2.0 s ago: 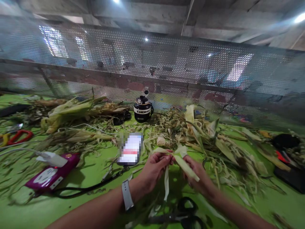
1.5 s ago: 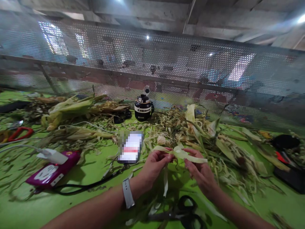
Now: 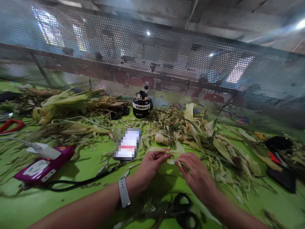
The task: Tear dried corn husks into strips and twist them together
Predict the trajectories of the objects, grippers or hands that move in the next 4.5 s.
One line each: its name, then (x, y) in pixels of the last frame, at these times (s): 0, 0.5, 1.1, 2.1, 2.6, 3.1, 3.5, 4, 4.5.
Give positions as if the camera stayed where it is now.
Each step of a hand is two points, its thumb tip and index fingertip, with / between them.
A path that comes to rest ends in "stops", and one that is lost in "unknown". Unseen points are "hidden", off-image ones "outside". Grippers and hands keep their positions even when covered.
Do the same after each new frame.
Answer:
pale corn husk strip: (173, 155) (173, 156) (171, 157) (175, 158) (175, 160) (171, 157) (172, 160) (177, 169) (176, 170)
left hand: (173, 156)/(172, 153) (174, 159)/(173, 155) (172, 158)/(171, 157) (175, 161)/(173, 160) (175, 162)/(171, 162) (172, 158)/(169, 152) (173, 158)/(169, 153) (180, 172)/(180, 169) (180, 168)/(178, 171)
right hand: (178, 164)/(175, 163) (182, 158)/(179, 158) (177, 169)/(172, 169) (182, 155)/(177, 156) (188, 157)/(184, 141) (179, 176)/(176, 176) (182, 172)/(178, 173) (183, 160)/(182, 162) (184, 159)/(182, 161)

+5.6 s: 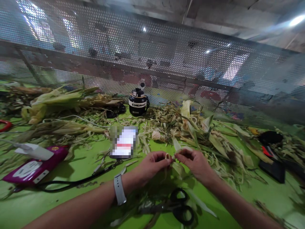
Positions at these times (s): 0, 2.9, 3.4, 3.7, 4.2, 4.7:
pale corn husk strip: (173, 160) (168, 155) stops
left hand: (174, 161)/(171, 164) (167, 149)/(162, 155) (169, 149)/(165, 154) (170, 151)/(167, 157) (172, 154)/(165, 155) (166, 156)/(165, 156)

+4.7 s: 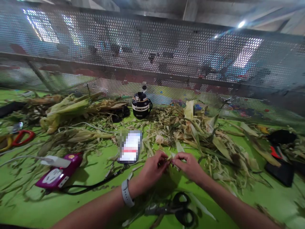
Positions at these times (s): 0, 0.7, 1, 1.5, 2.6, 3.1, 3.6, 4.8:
pale corn husk strip: (172, 158) (172, 162) (174, 164) (173, 163) (166, 155) (161, 143) (159, 143) (158, 146)
left hand: (169, 162)/(167, 161) (170, 166)/(170, 166) (174, 169)/(173, 166) (177, 172)/(172, 177) (169, 156)/(166, 161) (158, 144)/(157, 142) (162, 147)/(162, 145) (161, 144)/(158, 145)
right hand: (173, 160)/(176, 167) (171, 161)/(173, 161) (170, 155)/(173, 158) (163, 137)/(166, 139) (166, 147)/(174, 154) (169, 148)/(170, 149) (161, 157)/(163, 161) (169, 157)/(170, 160)

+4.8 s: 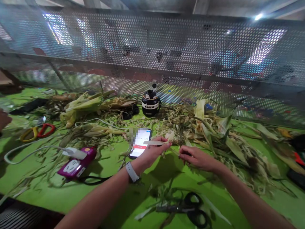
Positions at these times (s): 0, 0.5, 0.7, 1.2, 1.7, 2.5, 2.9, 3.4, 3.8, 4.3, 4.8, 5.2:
pale corn husk strip: (169, 144) (180, 158) (181, 162) (175, 154) (178, 158) (173, 149) (173, 150) (172, 146) (168, 144) (170, 143) (176, 147) (171, 144)
left hand: (172, 143)/(169, 144) (187, 166)/(187, 171) (190, 172)/(186, 183) (178, 152)/(179, 158) (181, 156)/(176, 165) (174, 147)/(175, 146) (175, 147)/(173, 146) (173, 147)/(173, 146) (170, 142)/(168, 140) (168, 140)/(169, 139) (174, 146)/(173, 148) (170, 142)/(171, 143)
right hand: (180, 156)/(181, 159) (174, 152)/(170, 154) (175, 152)/(170, 152) (180, 151)/(186, 159) (179, 146)/(183, 152) (170, 159)/(175, 165) (173, 165)/(182, 169) (181, 146)/(180, 143) (170, 159)/(174, 161) (178, 152)/(179, 155) (182, 150)/(180, 152) (181, 148)/(182, 150)

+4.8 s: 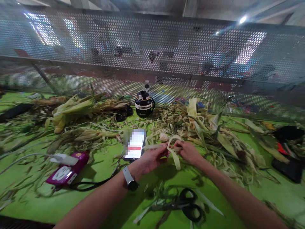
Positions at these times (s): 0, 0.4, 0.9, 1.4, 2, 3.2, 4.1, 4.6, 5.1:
pale corn husk strip: (170, 146) (165, 143) (159, 141) (163, 142) (168, 144) (168, 147) (169, 155) (171, 147) (169, 147)
left hand: (167, 145)/(167, 146) (163, 141)/(164, 142) (159, 136)/(157, 136) (165, 142)/(163, 139) (171, 150)/(170, 147) (171, 151)/(170, 150) (173, 159)/(174, 161) (171, 151)/(171, 150) (170, 150)/(168, 148)
right hand: (177, 148)/(175, 150) (175, 146)/(176, 148) (178, 137)/(176, 143) (172, 147)/(170, 148) (172, 143)/(173, 144) (173, 143)/(173, 145) (170, 158)/(167, 155) (171, 142)/(171, 148) (170, 142)/(170, 148)

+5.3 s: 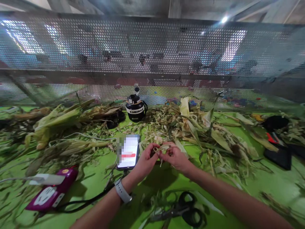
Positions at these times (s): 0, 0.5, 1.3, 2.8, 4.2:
left hand: (162, 151)/(160, 149) (158, 146)/(155, 144) (161, 149)/(162, 147) (167, 157)/(164, 153) (165, 153)/(159, 149)
right hand: (159, 154)/(162, 146) (164, 153)/(164, 148) (167, 149)/(165, 151) (163, 159)/(165, 158) (165, 150)/(168, 153)

